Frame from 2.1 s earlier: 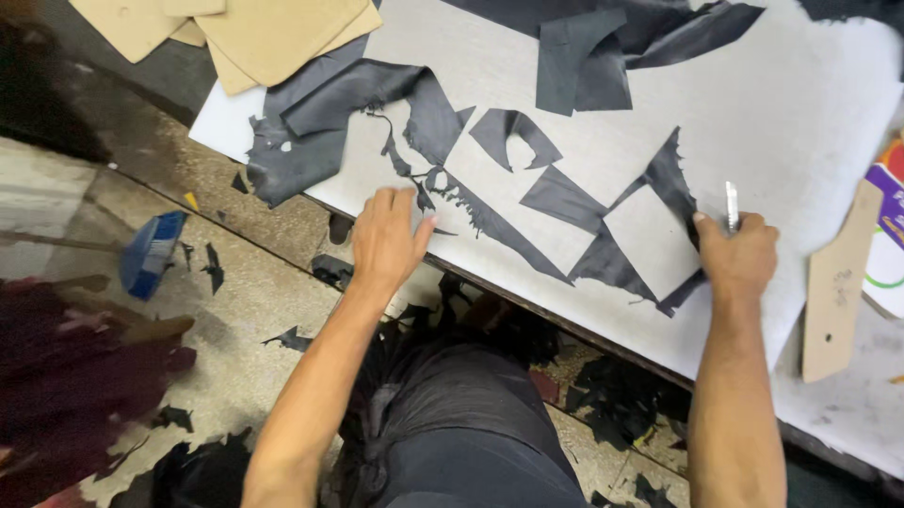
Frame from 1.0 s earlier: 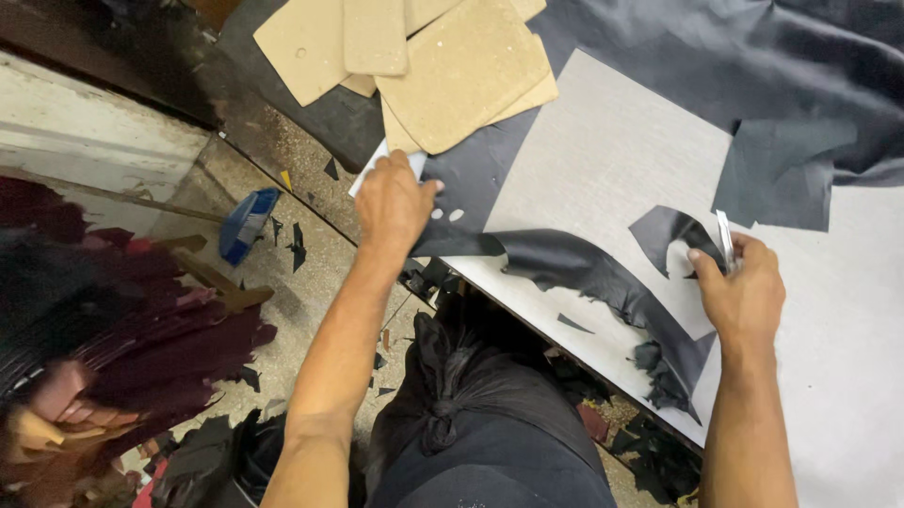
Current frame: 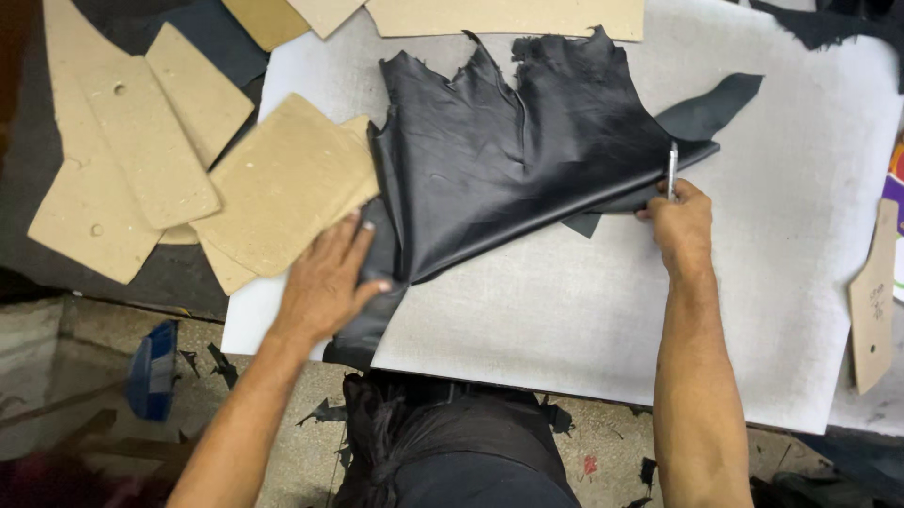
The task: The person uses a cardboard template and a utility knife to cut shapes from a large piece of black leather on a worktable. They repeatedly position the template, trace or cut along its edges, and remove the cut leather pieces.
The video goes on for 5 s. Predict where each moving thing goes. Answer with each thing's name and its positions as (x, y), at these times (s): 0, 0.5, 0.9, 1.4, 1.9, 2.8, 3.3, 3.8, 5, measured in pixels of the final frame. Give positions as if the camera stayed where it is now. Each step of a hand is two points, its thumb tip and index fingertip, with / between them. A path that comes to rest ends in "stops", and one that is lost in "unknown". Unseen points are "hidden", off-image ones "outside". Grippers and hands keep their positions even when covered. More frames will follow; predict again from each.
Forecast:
utility knife: (672, 172) (855, 303) (829, 390) (778, 227) (611, 193) (662, 217) (718, 235) (776, 239) (804, 332)
large black leather hide: (508, 155) (520, 162) (518, 174) (424, 290) (444, 280) (587, 311) (601, 337) (570, 228) (548, 231)
long angled black leather piece: (607, 210) (771, 315) (754, 379) (866, 254) (806, 234) stops
stacked pair of wide cardboard templates: (282, 186) (262, 145) stops
left hand: (393, 280)/(373, 221) (404, 234)/(367, 211) (397, 226)/(358, 210) (282, 403)/(267, 396) (430, 310)/(390, 264) (367, 322)/(335, 320) (353, 326)/(330, 339) (384, 119)/(389, 94) (511, 239)/(471, 194)
right hand: (658, 206)/(655, 190) (788, 304)/(793, 305) (782, 388)/(791, 373) (759, 249)/(769, 221) (629, 218)/(629, 210) (651, 243)/(669, 216) (675, 236)/(686, 238) (754, 258)/(760, 245) (769, 333)/(772, 335)

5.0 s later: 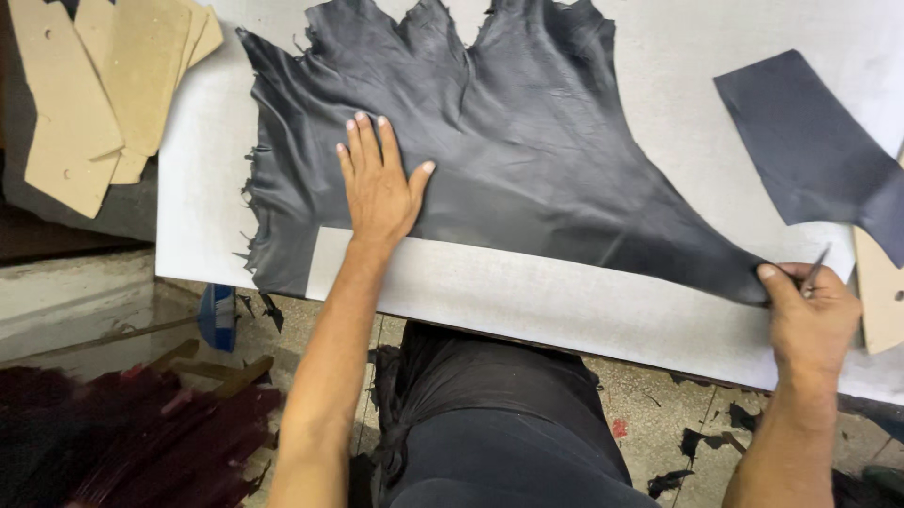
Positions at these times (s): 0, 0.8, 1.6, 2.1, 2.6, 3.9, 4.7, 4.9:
utility knife: (815, 271) (654, 286) (616, 60) (626, 54) (636, 48) (895, 215) outside outside
stacked pair of wide cardboard templates: (148, 73) (148, 73) (148, 73) (148, 73) (139, 46) hidden (260, 173) (260, 173)
left hand: (435, 168)/(386, 121) (614, 269)/(632, 203) (371, 170)/(334, 116) (392, 118)/(352, 60) (223, 102)/(179, 63) (242, 160)/(236, 134) (331, 275)/(320, 256) (373, 260)/(366, 240)
right hand: (769, 272)/(774, 275) (645, 278)/(653, 277) (611, 74)/(630, 43) unknown

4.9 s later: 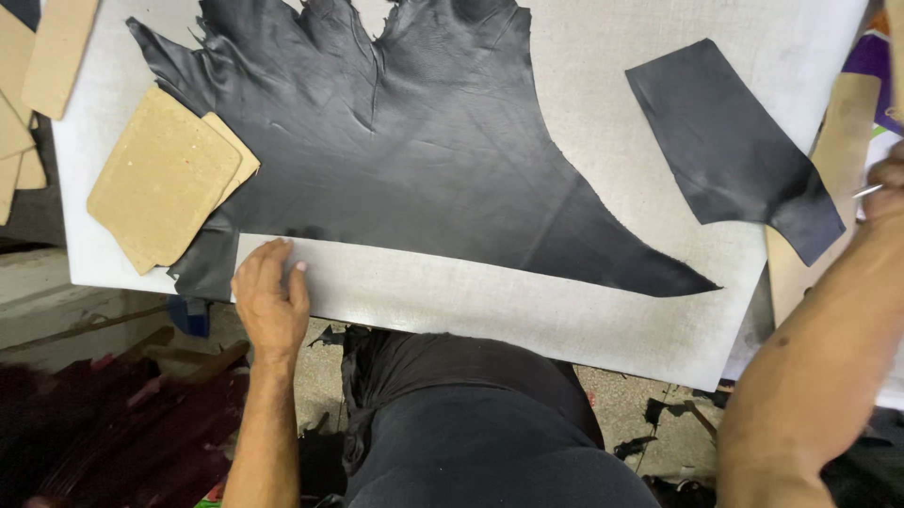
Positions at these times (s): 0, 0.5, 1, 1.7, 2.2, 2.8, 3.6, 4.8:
utility knife: (869, 190) (704, 234) (549, 275) (515, 281) (505, 280) (521, 282) (578, 209) (554, 198)
rounded cardboard template with writing: (896, 71) (618, 194) (466, 215) (463, 222) (443, 214) (446, 215) (441, 214) (450, 218)
left hand: (301, 263)/(291, 243) (329, 224)/(335, 205) (421, 251)/(419, 219) (414, 258)/(413, 231) (395, 249)/(391, 221) (399, 252)/(396, 224) (451, 292)/(443, 242) (481, 257)/(495, 209)
right hand: outside/(885, 123) (665, 251)/(665, 252) (533, 267)/(549, 248) (530, 276)/(532, 262) (510, 268)/(512, 255) (515, 268)/(520, 253) (576, 236)/(575, 201) (597, 229)/(570, 198)

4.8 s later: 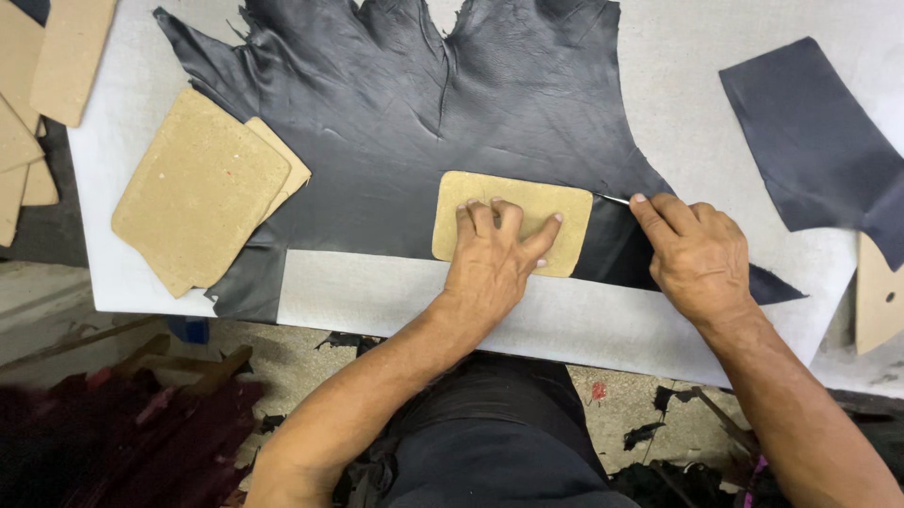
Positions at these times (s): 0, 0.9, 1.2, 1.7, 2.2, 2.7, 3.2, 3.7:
utility knife: (619, 200) (580, 331) (469, 222) (456, 311) (599, 200) (696, 189) outside (741, 80)
rounded cardboard template with writing: (513, 224) (523, 225) (540, 228) (544, 231) (416, 136) (354, 96) stops
rectangular black leather piece: hidden hidden hidden hidden (496, 214) (572, 214) (580, 189) (578, 195)
rectangular black leather piece: hidden hidden hidden hidden hidden outside outside (661, 74)
left hand: (540, 264)/(557, 213) (545, 224)/(559, 212) (536, 184)/(558, 195) (545, 194)/(566, 198) (391, 175)/(389, 70) (543, 189)/(531, 188) (545, 163)/(536, 115) (507, 130)/(515, 165)
right hand: (666, 233)/(638, 201) (563, 350)/(575, 327) (463, 248)/(471, 221) (452, 324)/(460, 295) (570, 221)/(601, 208) (706, 195)/(712, 191) outside (699, 118)/(710, 114)

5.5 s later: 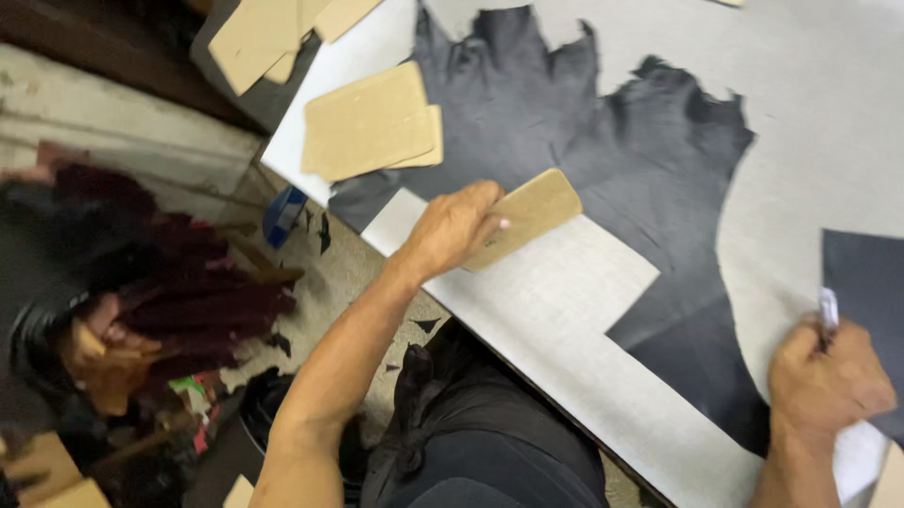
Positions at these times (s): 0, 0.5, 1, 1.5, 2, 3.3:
utility knife: (828, 316) (619, 316) (493, 316) (519, 402) (755, 469) (764, 459)
rounded cardboard template with writing: (520, 219) (309, 462) (214, 500) hidden hidden hidden
left hand: (504, 224)/(490, 210) (293, 466)/(298, 460) (254, 461)/(231, 501) (363, 330)/(375, 311) (546, 324)/(558, 317) (623, 329)/(644, 294)

